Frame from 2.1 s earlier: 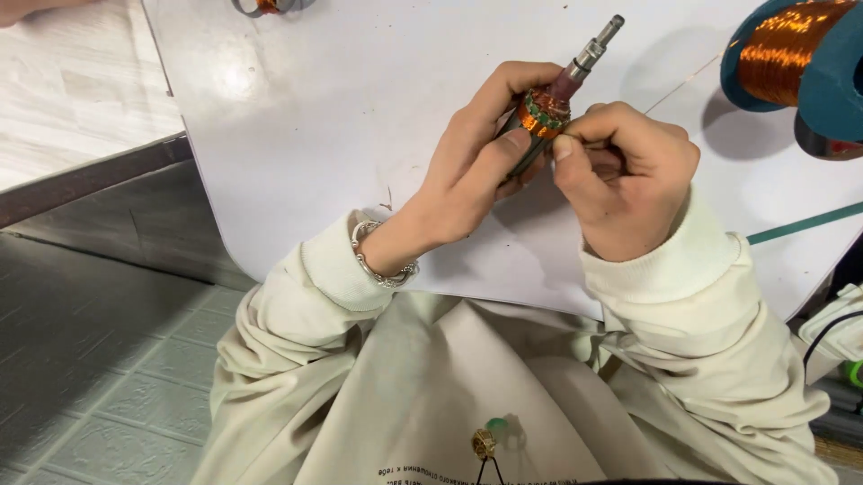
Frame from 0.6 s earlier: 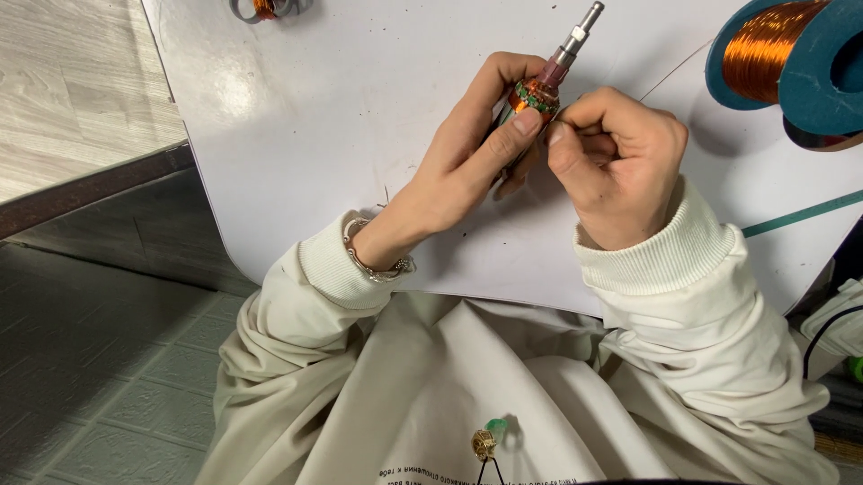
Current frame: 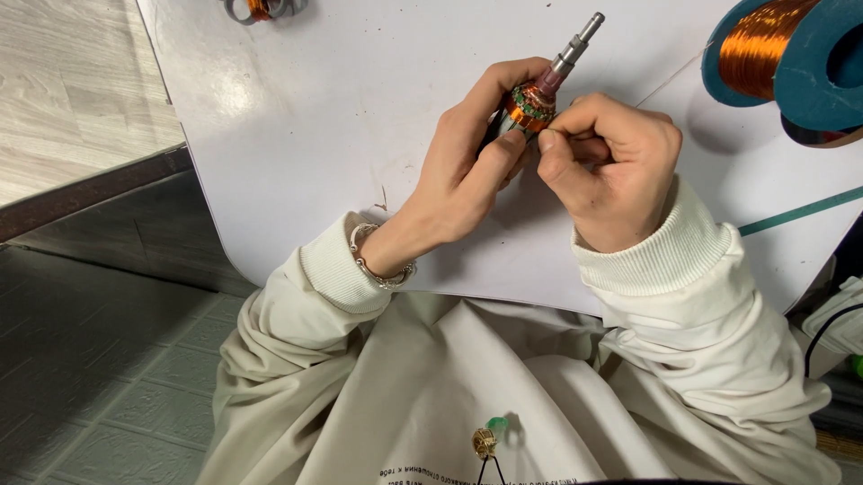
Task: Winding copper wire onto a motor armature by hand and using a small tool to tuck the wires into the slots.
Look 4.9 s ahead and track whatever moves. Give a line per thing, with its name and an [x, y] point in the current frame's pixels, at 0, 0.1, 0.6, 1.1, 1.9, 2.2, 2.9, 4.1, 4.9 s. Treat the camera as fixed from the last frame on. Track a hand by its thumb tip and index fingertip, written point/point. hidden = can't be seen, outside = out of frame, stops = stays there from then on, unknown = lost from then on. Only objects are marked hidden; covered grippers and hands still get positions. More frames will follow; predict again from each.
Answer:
motor armature with copper windings: [531, 109] [526, 109] [511, 111] [516, 108] [531, 102] [527, 101] [533, 98] [531, 102] [525, 111]
left hand: [515, 133]/[549, 82] [508, 134]/[546, 88] [505, 131]/[534, 92] [523, 127]/[535, 90] [510, 104]/[550, 62] [515, 114]/[548, 68] [519, 106]/[541, 54] [513, 109]/[554, 57] [510, 135]/[546, 74]

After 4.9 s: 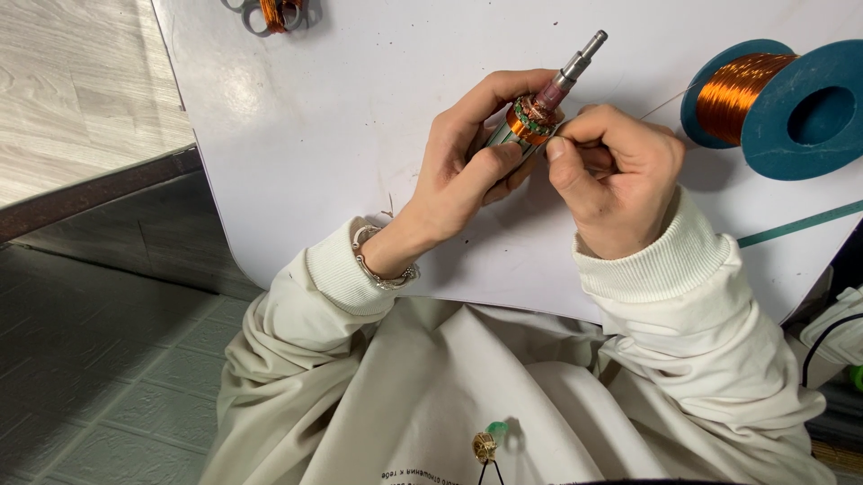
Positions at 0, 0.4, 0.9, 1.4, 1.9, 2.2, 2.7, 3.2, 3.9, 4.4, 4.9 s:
motor armature with copper windings: [533, 121] [532, 114] [528, 127] [534, 124] [539, 108] [538, 109] [546, 106] [540, 109] [522, 113] [514, 123] [522, 114]
thin copper wire strand: [556, 136] [558, 130] [561, 119] [571, 113] [564, 118] [558, 120] [564, 123] [562, 128] [560, 132] [549, 138] [551, 131]
left hand: [517, 144]/[553, 86] [528, 141]/[554, 81] [553, 132]/[562, 119] [551, 137]/[569, 92] [527, 108]/[565, 60] [514, 100]/[568, 55] [540, 127]/[558, 46] [542, 129]/[559, 56] [508, 132]/[549, 76] [513, 143]/[548, 107] [533, 129]/[544, 100]
right hand: [553, 138]/[567, 162] [556, 128]/[562, 147] [555, 132]/[558, 155] [569, 119]/[570, 140] [559, 119]/[557, 144] [557, 117]/[558, 143] [564, 120]/[568, 149] [561, 129]/[568, 155] [564, 131]/[577, 156] [551, 138]/[564, 161] [557, 134]/[569, 160]

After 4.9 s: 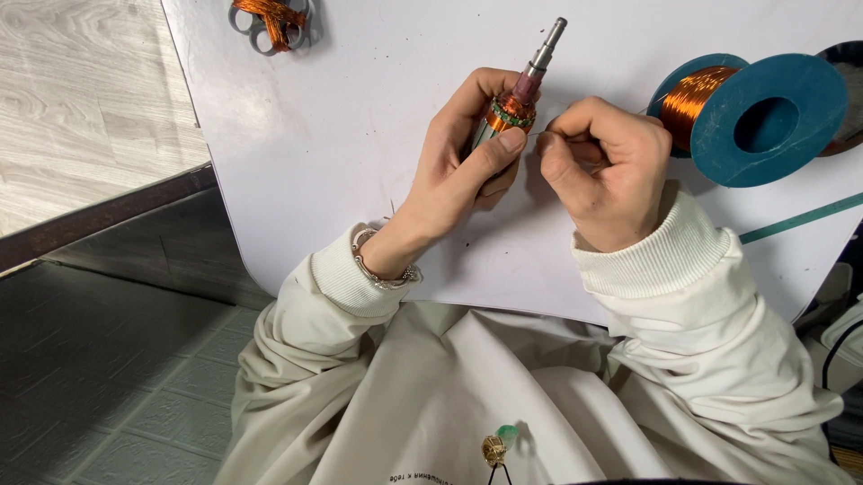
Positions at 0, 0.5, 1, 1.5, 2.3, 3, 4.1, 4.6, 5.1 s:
motor armature with copper windings: [510, 116] [519, 113] [517, 120] [527, 107] [518, 114] [519, 108] [526, 104] [534, 101] [536, 100]
thin copper wire strand: [542, 132] [548, 124] [542, 131] [552, 110] [540, 131] [546, 122] [548, 120] [550, 118] [555, 119]
left hand: [520, 130]/[531, 102] [508, 121]/[545, 73] [516, 141]/[542, 101] [517, 126]/[550, 63] [505, 132]/[538, 82] [514, 118]/[550, 70] [508, 104]/[549, 74] [513, 107]/[552, 65] [522, 124]/[550, 59]
right hand: [547, 135]/[560, 159] [547, 126]/[562, 154] [544, 128]/[544, 145] [548, 108]/[549, 130] [537, 126]/[544, 155] [547, 121]/[552, 150] [546, 121]/[564, 153] [550, 117]/[563, 149] [554, 117]/[567, 149]

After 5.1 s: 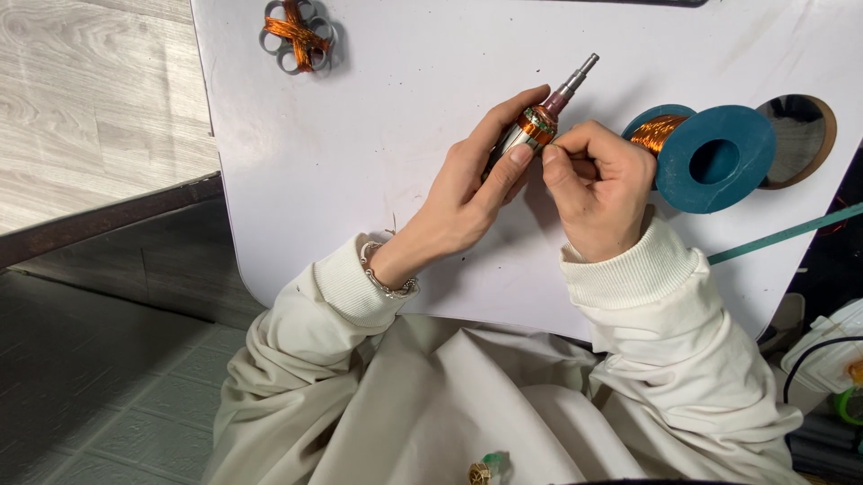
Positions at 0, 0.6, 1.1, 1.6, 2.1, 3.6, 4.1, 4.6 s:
motor armature with copper windings: [535, 127] [529, 128] [521, 134] [515, 144] [522, 140] [516, 142] [516, 144] [528, 135]
thin copper wire strand: [549, 145] [547, 146] [541, 153] stops
left hand: [524, 146]/[547, 94] [514, 141]/[544, 100] [503, 143]/[535, 109] [508, 163]/[529, 124] [510, 149]/[534, 123] [501, 157]/[527, 123] [509, 165]/[528, 129] [515, 146]/[544, 100]
right hand: [548, 144]/[559, 172] [551, 146]/[561, 176] [541, 153]/[556, 183] [540, 161]/[553, 187] [545, 151]/[548, 179] [535, 159]/[550, 187] [532, 160]/[547, 189] [538, 155]/[551, 185]

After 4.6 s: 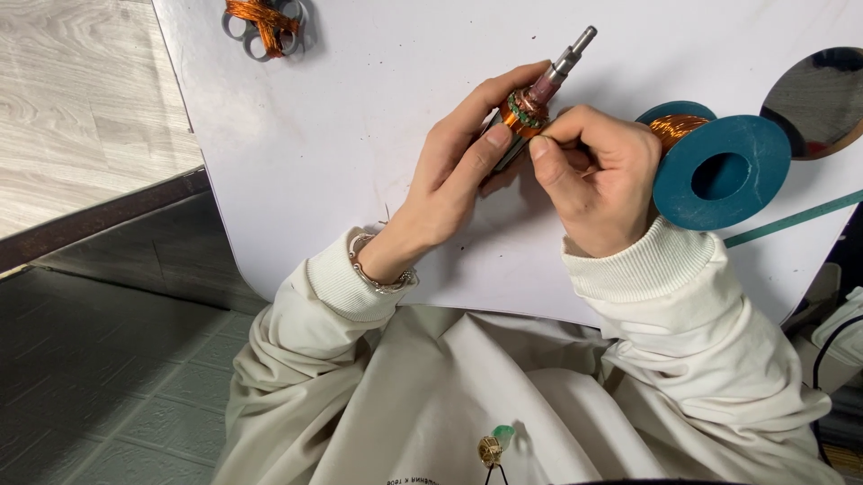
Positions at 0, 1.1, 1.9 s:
motor armature with copper windings: [523, 115] [504, 124] [512, 121]
left hand: [508, 128]/[541, 72] [515, 138]/[521, 112] [496, 142]/[533, 82]

